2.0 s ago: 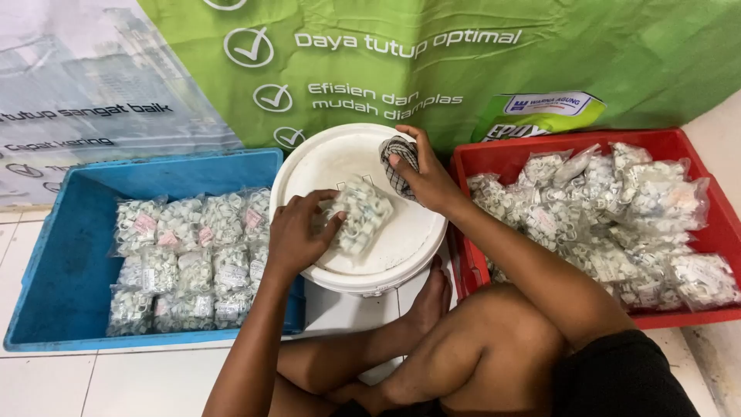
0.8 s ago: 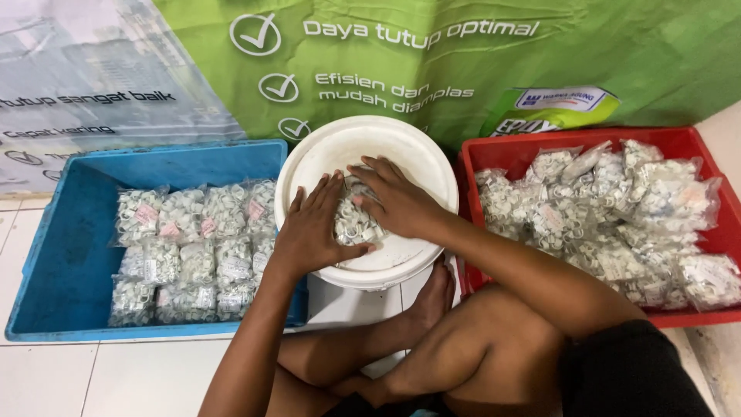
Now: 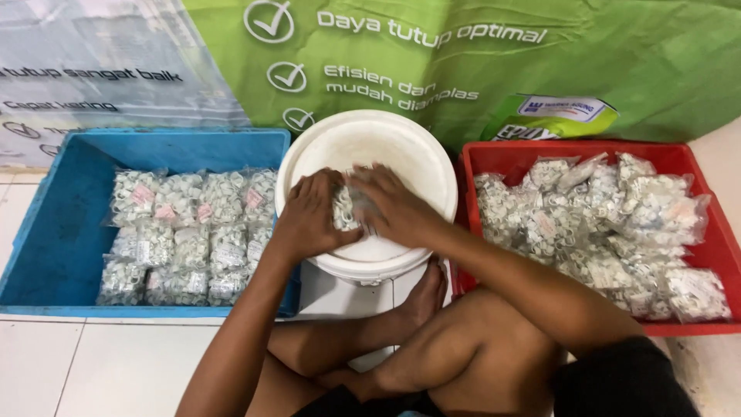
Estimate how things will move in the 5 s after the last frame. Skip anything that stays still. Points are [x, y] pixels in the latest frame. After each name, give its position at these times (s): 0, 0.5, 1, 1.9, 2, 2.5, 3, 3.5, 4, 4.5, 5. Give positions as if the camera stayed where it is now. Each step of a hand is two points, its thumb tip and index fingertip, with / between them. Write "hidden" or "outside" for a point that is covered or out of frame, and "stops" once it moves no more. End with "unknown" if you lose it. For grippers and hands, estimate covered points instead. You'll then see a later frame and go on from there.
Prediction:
checkered cloth: [366, 203] [363, 197] [360, 206] [381, 192] [373, 206] [363, 211] [372, 201] [365, 214] [363, 211] [379, 192] [379, 186]
left hand: [362, 235]/[340, 188] [358, 230]/[341, 188] [359, 237]/[343, 186] [364, 234]/[348, 159] [363, 235]/[346, 162] [364, 235]/[342, 179] [361, 232]/[341, 162] stops
right hand: [359, 215]/[346, 180] [357, 202]/[342, 173] [354, 227]/[337, 195] [369, 200]/[365, 167] [362, 228]/[348, 189] [352, 236]/[335, 203] [358, 222]/[343, 189] [355, 245]/[335, 214] [354, 242]/[335, 209] [366, 199]/[358, 170] [370, 195]/[364, 161]

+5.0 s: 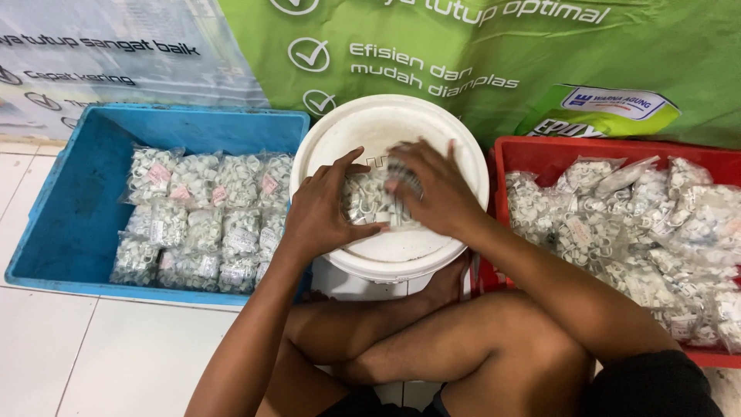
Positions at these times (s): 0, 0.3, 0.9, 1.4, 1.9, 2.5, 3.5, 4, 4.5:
checkered cloth: [403, 183] [398, 192] [400, 192] [389, 211] [389, 207] [408, 179] [391, 215] [404, 191] [408, 186]
left hand: [380, 230]/[363, 150] [378, 231]/[365, 152] [378, 230]/[365, 153] [381, 233]/[369, 168] [381, 236]/[369, 164] [387, 234]/[371, 169] stops
right hand: [393, 192]/[388, 155] [386, 198]/[381, 167] [387, 203]/[379, 165] [377, 246]/[355, 211] [377, 240]/[357, 204] [396, 183]/[389, 152] [378, 250]/[357, 217] [390, 205]/[381, 166] [398, 199]/[390, 158]

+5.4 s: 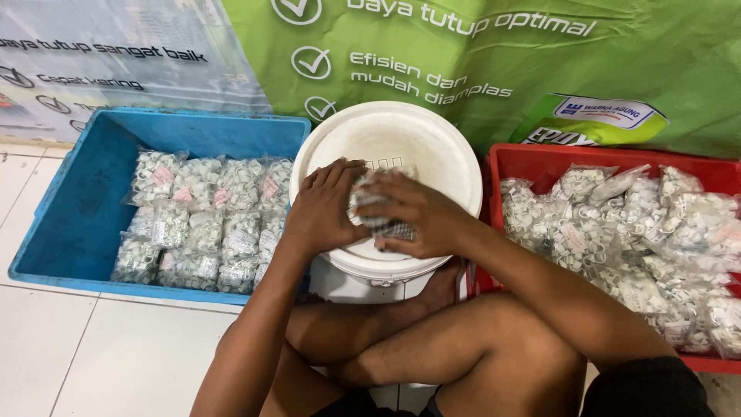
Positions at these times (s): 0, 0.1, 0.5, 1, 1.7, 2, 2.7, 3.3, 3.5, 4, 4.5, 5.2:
checkered cloth: [387, 212] [397, 198] [395, 196] [404, 188] [409, 183] [396, 200] [395, 193] [388, 204] [402, 183] [387, 202] [405, 177] [394, 194]
left hand: [376, 230]/[365, 173] [384, 229]/[366, 173] [385, 229]/[366, 173] [388, 227]/[368, 172] [387, 227]/[368, 172] [383, 228]/[365, 171] [382, 230]/[377, 158] [380, 230]/[368, 159] stops
right hand: [375, 239]/[359, 204] [382, 211]/[368, 176] [381, 213]/[370, 176] [390, 209]/[384, 162] [401, 188]/[391, 152] [381, 217]/[378, 177] [389, 204]/[382, 159] [379, 229]/[362, 188] [391, 200]/[384, 161] [381, 230]/[362, 191] [396, 194]/[394, 158] [383, 219]/[368, 183]

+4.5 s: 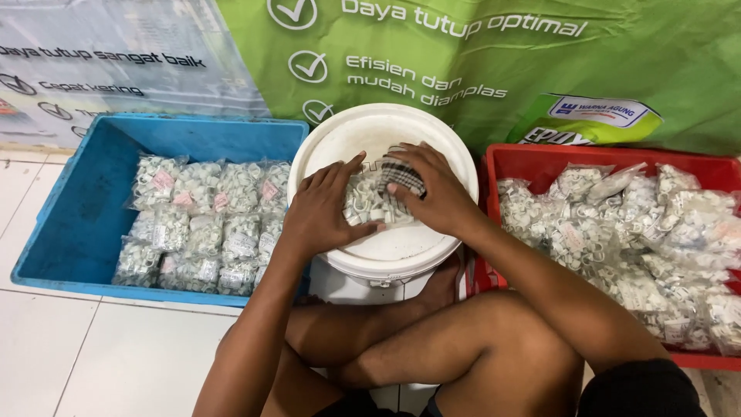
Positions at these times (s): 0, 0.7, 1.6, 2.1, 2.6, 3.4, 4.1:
checkered cloth: [401, 177] [389, 194] [399, 186] [389, 201] [397, 194] [401, 176] [391, 191]
right hand: [392, 194]/[389, 159] [379, 219]/[364, 184] [387, 208]/[379, 172] [376, 219]/[358, 193] [389, 201]/[371, 173] [392, 187]/[389, 155] [383, 203]/[367, 175]

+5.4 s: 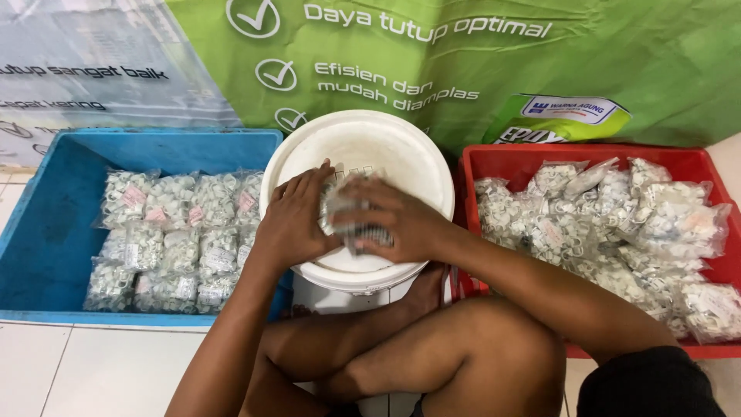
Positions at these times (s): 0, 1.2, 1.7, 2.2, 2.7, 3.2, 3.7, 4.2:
checkered cloth: [361, 215] [339, 204] [337, 201] [349, 194] [349, 204] [347, 208] [349, 210] [361, 190]
clear bag of white clips: [338, 205] [325, 208] [318, 204] [331, 210] [326, 208] [325, 212] [325, 214] [334, 207]
left hand: [347, 241]/[335, 168] [343, 237]/[328, 182] [336, 230]/[323, 176] [349, 233]/[328, 175] [346, 232]/[324, 169] [345, 235]/[327, 175] [343, 238]/[328, 175] [351, 238]/[328, 176]
right hand: [353, 245]/[328, 220] [327, 234]/[318, 190] [327, 224]/[321, 183] [336, 207]/[334, 173] [335, 227]/[321, 197] [338, 235]/[323, 203] [341, 227]/[322, 202] [349, 194]/[340, 167]

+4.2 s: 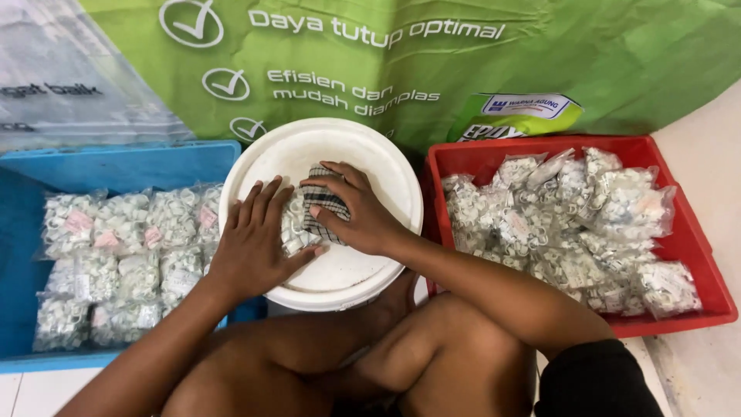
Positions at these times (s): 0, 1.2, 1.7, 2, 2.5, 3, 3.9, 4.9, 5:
checkered cloth: [326, 204] [333, 192] [319, 215] [323, 209] [325, 203] [320, 215] [324, 204] [310, 222] [325, 196]
left hand: [321, 254]/[291, 190] [318, 253]/[288, 189] [311, 252]/[289, 189] [314, 252]/[291, 192] [313, 252]/[289, 191] [311, 252]/[290, 191] [314, 252]/[286, 185] [311, 256]/[259, 195] [316, 252]/[259, 194]
right hand: [314, 210]/[303, 181] [321, 204]/[313, 173] [307, 240]/[290, 206] [313, 231]/[297, 201] [315, 224]/[299, 193] [308, 239]/[289, 204] [322, 209]/[320, 182] [305, 247]/[292, 211] [319, 211]/[314, 177]

